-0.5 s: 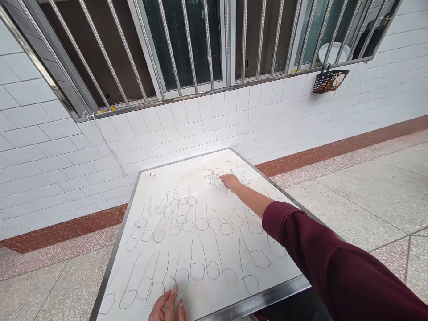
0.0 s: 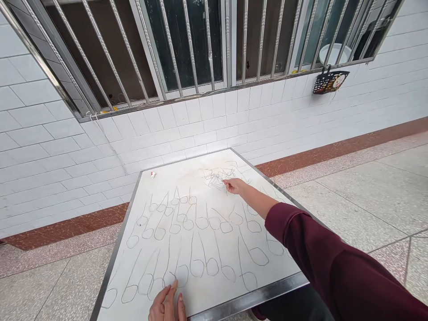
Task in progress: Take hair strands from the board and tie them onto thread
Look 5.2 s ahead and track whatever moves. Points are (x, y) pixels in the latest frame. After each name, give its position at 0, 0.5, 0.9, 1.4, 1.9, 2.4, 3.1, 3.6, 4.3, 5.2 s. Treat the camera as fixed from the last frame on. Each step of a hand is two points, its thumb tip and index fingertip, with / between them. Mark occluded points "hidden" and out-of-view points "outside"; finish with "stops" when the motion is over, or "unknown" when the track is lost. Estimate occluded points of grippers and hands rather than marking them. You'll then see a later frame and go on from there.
looped hair strand: (223, 181) (214, 189) (205, 293) outside outside outside outside outside outside outside
right hand: (223, 177)/(222, 178) (219, 191)/(216, 191) (219, 287)/(206, 296) outside outside outside outside outside outside outside

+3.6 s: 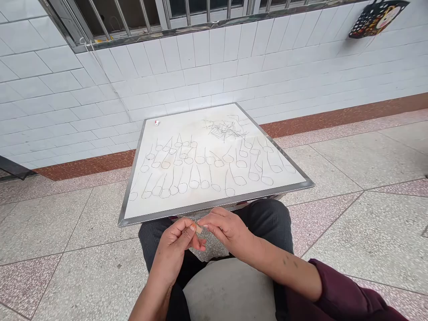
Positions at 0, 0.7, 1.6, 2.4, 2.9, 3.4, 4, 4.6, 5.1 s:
looped hair strand: (195, 223) (188, 220) (185, 219) (196, 226) (197, 224) (193, 215) (192, 218) (202, 221) (184, 219)
left hand: (196, 224)/(198, 235) (191, 220)/(197, 227) (189, 218)/(193, 226) (199, 231)/(208, 238) (195, 228)/(204, 236) (194, 222)/(201, 232) (194, 219)/(198, 231) (199, 226)/(205, 237) (182, 219)/(186, 227)
right hand: (206, 225)/(197, 228) (203, 220)/(202, 219) (202, 219)/(200, 224) (195, 220)/(188, 226) (192, 213)/(194, 215) (193, 213)/(194, 211) (192, 214)/(199, 211) (215, 178)/(220, 177) (196, 222)/(196, 220)

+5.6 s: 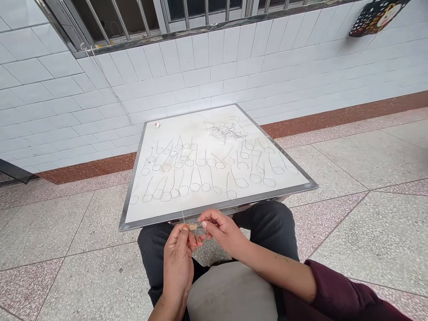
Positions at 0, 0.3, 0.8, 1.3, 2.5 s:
looped hair strand: (188, 224) (192, 220) (196, 218) (193, 220) (198, 214)
left hand: (190, 224)/(192, 237) (192, 222)/(200, 223) (197, 221)/(201, 213) (190, 221)/(197, 230) (197, 222)/(203, 226)

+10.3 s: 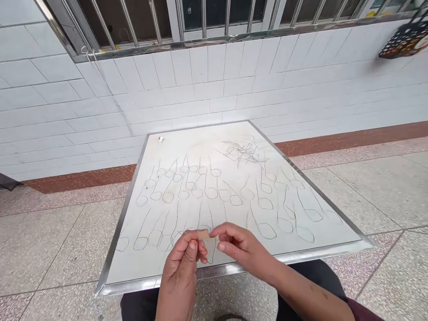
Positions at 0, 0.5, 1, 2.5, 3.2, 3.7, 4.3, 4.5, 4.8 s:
thin hair strand: (215, 249) (228, 305) outside outside outside outside outside stops
left hand: (196, 238)/(205, 235) (202, 291)/(204, 274) outside outside outside outside outside outside outside
right hand: (218, 242)/(212, 239) (240, 295)/(246, 280) outside outside outside outside outside outside outside

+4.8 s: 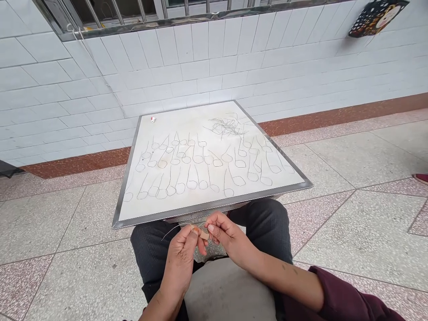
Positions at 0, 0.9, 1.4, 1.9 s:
thin hair strand: (187, 226) (197, 232) (208, 242) (205, 238)
left hand: (197, 227)/(205, 242) (207, 236)/(215, 251) (215, 248)/(221, 272) (210, 243)/(216, 265)
right hand: (208, 225)/(209, 231) (205, 228)/(205, 235) (207, 239)/(200, 239) (205, 231)/(206, 230)

